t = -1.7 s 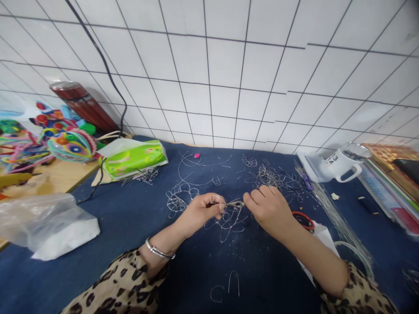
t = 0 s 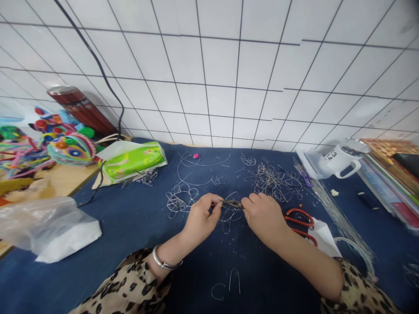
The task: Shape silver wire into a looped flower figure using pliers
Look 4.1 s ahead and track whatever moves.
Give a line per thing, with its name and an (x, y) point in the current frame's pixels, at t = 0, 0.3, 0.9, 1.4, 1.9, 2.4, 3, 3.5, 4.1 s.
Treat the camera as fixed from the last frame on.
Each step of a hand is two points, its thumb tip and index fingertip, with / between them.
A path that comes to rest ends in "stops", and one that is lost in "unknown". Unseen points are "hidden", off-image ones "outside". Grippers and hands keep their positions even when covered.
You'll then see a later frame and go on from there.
looped silver wire flower: (228, 213) (229, 210) (229, 209) (227, 214) (226, 217) stops
left hand: (220, 204)/(224, 202) (223, 201)/(224, 202) (223, 201)/(224, 203) (221, 205)/(223, 207) (221, 207)/(223, 210) (220, 209)/(222, 212) (221, 207)/(221, 208) stops
right hand: (246, 206)/(247, 209) (247, 204)/(247, 207) (250, 199)/(245, 194) (248, 201)/(241, 195) (248, 201)/(243, 198) (249, 202)/(249, 206) (245, 209)/(249, 211) (245, 211)/(249, 211) (248, 205)/(248, 207)

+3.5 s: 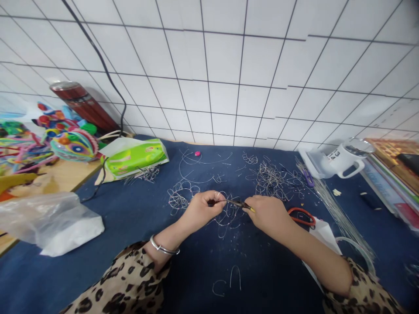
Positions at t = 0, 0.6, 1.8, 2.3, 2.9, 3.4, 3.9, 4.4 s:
looped silver wire flower: (227, 215) (227, 217) (223, 222) (224, 224) (224, 222) (224, 223) (224, 225) (224, 227)
left hand: (224, 203)/(224, 205) (225, 204)/(223, 206) (222, 207)/(221, 208) (222, 209)/(221, 209) (223, 208)/(222, 208) (223, 209)/(223, 209) (223, 210)/(222, 211) (224, 212)/(223, 212)
right hand: (246, 209)/(250, 210) (250, 203)/(250, 206) (250, 199)/(245, 196) (251, 199)/(247, 199) (246, 210)/(250, 210) (251, 207)/(250, 210) (255, 202)/(250, 203) (256, 203)/(250, 202)

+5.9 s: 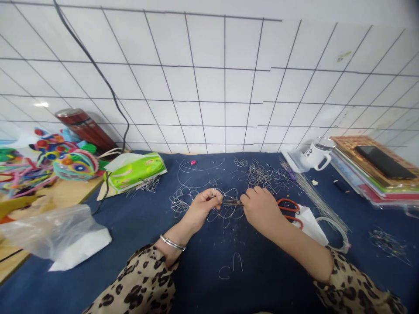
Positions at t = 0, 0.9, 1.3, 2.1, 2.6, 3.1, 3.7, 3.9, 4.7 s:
right hand: (247, 203)/(246, 204) (243, 208)/(246, 207) (243, 209)/(246, 207) (243, 210)/(247, 209) (245, 212)/(247, 212) (246, 213)/(247, 215) (242, 206)/(245, 204) stops

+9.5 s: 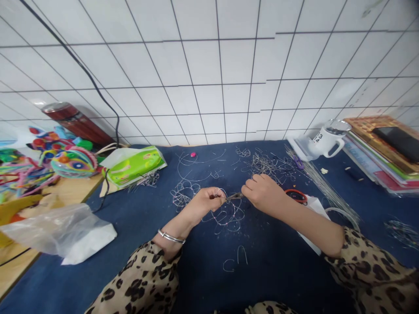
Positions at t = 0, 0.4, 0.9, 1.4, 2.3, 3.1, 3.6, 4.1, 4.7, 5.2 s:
looped silver wire flower: (227, 212) (229, 210) (230, 208) (232, 202) (233, 201) (235, 206) (236, 211) (236, 209) (235, 211) (232, 210)
right hand: (249, 190)/(249, 194) (249, 190)/(249, 194) (253, 189)/(250, 190) (254, 191)/(250, 191) (248, 193)/(250, 194) (250, 197)/(253, 199) (254, 198)/(256, 197) (256, 195)/(255, 196) (257, 194)/(253, 194) (257, 192)/(252, 192)

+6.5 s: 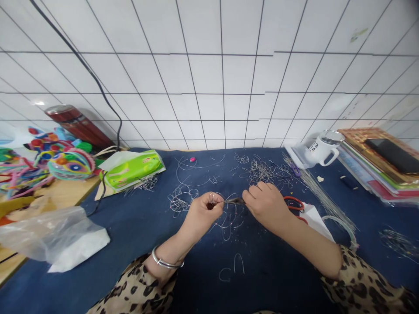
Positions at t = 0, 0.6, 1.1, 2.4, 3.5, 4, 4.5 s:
right hand: (251, 197)/(249, 199) (249, 199)/(250, 202) (250, 197)/(249, 199) (243, 207)/(251, 208) (253, 194)/(250, 196) (252, 195)/(250, 197) (252, 195)/(252, 199)

